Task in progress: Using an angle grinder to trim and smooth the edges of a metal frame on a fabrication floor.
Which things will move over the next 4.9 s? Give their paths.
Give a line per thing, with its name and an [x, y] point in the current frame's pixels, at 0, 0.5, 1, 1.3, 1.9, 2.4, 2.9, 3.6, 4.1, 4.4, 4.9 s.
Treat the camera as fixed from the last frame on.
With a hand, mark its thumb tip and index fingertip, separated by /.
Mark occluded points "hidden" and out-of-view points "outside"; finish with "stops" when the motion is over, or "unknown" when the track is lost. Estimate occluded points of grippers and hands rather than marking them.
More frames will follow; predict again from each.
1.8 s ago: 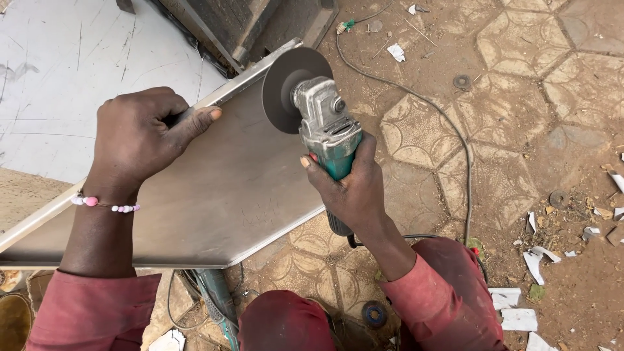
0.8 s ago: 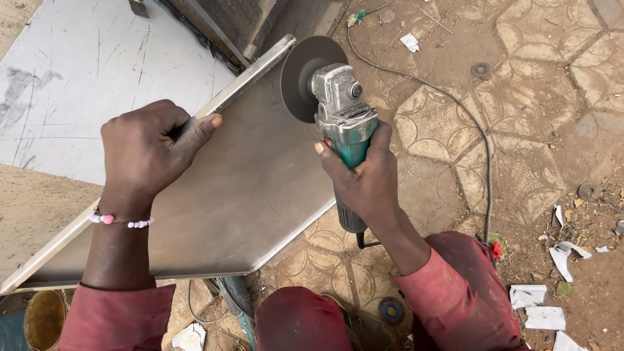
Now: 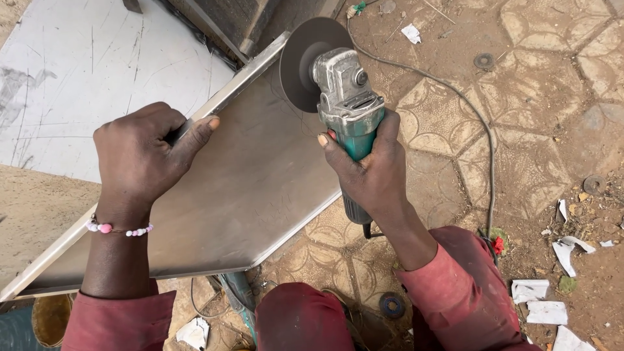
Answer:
teal angle grinder: [353, 118] [356, 114] [346, 119] [348, 84] [336, 80] [341, 79] [338, 81] [330, 89] [328, 93] [326, 92] [322, 96]
left hand: [211, 117]/[173, 151] [212, 120]/[176, 152] [215, 123]/[173, 157] [211, 116]/[182, 141] [201, 105]/[177, 128] stops
right hand: [324, 142]/[365, 113] [329, 137]/[367, 120] [316, 146]/[359, 111] [310, 107]/[366, 80] [307, 100]/[362, 73] [314, 94]/[363, 68] [313, 98]/[361, 72] [303, 109]/[351, 81] [306, 112]/[350, 86] [303, 112]/[349, 85] [300, 118]/[345, 91]

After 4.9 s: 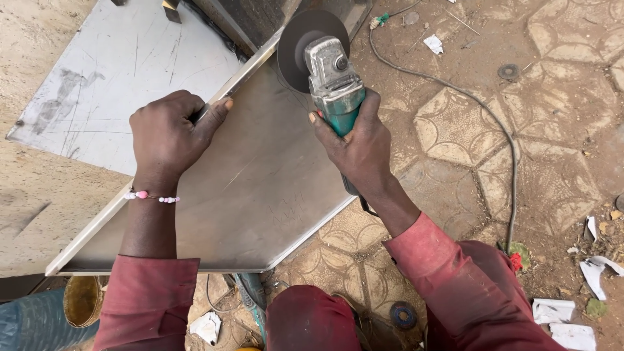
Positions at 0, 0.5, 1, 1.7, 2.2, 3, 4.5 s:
teal angle grinder: [338, 98] [348, 95] [352, 96] [355, 94] [362, 93] [348, 103] [354, 100]
right hand: [316, 117]/[361, 94] [324, 114]/[368, 93] [328, 116]/[371, 94] [330, 115]/[374, 93] [338, 111]/[379, 94] [328, 123]/[370, 100] [331, 122]/[373, 98]

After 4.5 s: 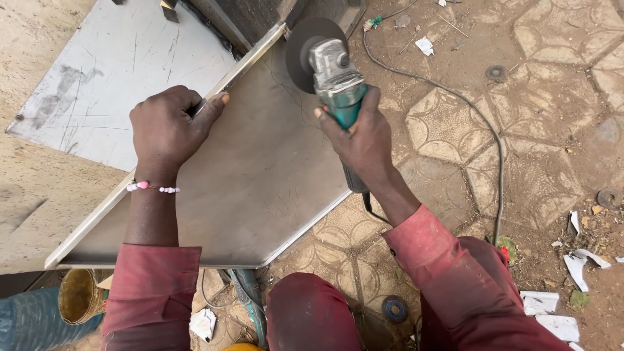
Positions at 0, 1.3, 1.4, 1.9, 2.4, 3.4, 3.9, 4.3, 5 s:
teal angle grinder: [342, 93] [341, 96] [342, 97] [359, 88] [361, 110] [305, 161] [304, 156] [309, 147] [322, 157]
steel panel with raised rim: [236, 166] [234, 168] [234, 169] [237, 174] [231, 178] [238, 176] stops
left hand: [225, 96]/[201, 116] [227, 100]/[204, 116] [227, 101]/[205, 118] [229, 105]/[200, 122] [227, 106]/[197, 124] [201, 91]/[202, 116] [204, 92]/[201, 109] [203, 94]/[203, 108] [203, 97]/[198, 107]
right hand: [320, 113]/[360, 91] [320, 114]/[357, 95] [321, 115]/[358, 95] [333, 102]/[372, 91] [356, 96]/[356, 94] [329, 140]/[285, 161] [327, 131]/[283, 149] [330, 122]/[288, 142] [339, 132]/[300, 149]

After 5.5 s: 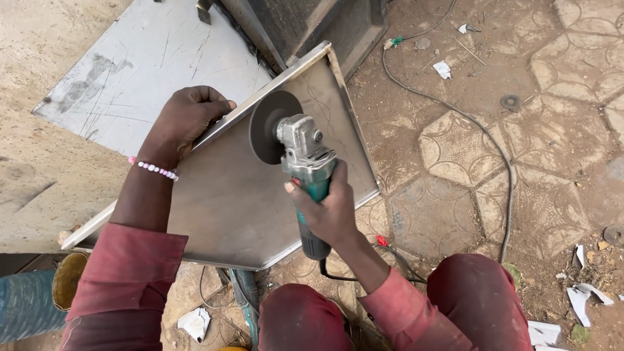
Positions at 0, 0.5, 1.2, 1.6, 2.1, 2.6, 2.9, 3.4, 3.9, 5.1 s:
teal angle grinder: [310, 173] [322, 137] [330, 133] [356, 141] [296, 149] [277, 147] [271, 147] [273, 147] [266, 150] [282, 198]
steel panel with raised rim: [258, 175] [255, 174] [257, 171] [255, 168] [250, 163] [247, 161] [245, 160] [245, 159] [239, 159] [243, 163]
left hand: [232, 106]/[228, 111] [231, 111]/[234, 111] [229, 108]/[233, 109] [196, 120]/[190, 145] [158, 141]/[122, 163] [157, 143]/[120, 163] [157, 142]/[122, 161] [158, 140]/[123, 159] [152, 142]/[154, 173] [153, 227]/[147, 231]
right hand: [291, 187]/[319, 168] [311, 138]/[330, 126] [318, 135]/[336, 132] [341, 146]/[356, 138] [280, 157]/[302, 143] [262, 155]/[281, 141] [255, 157]/[276, 136] [259, 158]/[277, 135] [252, 159]/[270, 139] [272, 212]/[285, 184]

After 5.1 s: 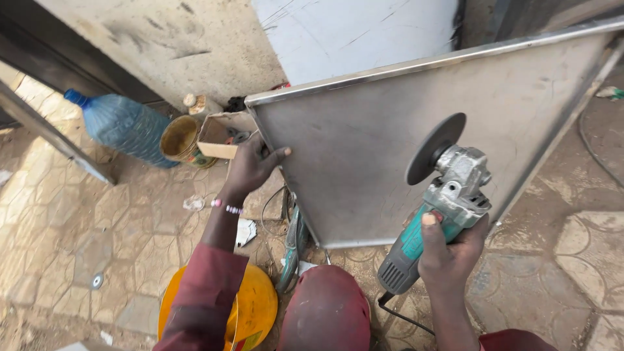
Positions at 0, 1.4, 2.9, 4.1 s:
teal angle grinder: [444, 210] [422, 157] [475, 183] [477, 188]
steel panel with raised rim: [400, 141] [403, 162] [395, 143] [345, 167]
left hand: [288, 150]/[279, 149] [308, 180]/[297, 192] [301, 143]/[291, 153] [272, 132]/[264, 153]
right hand: [427, 218]/[453, 198] [406, 163]/[424, 152] [461, 183]/[460, 170] [484, 178]/[475, 176]

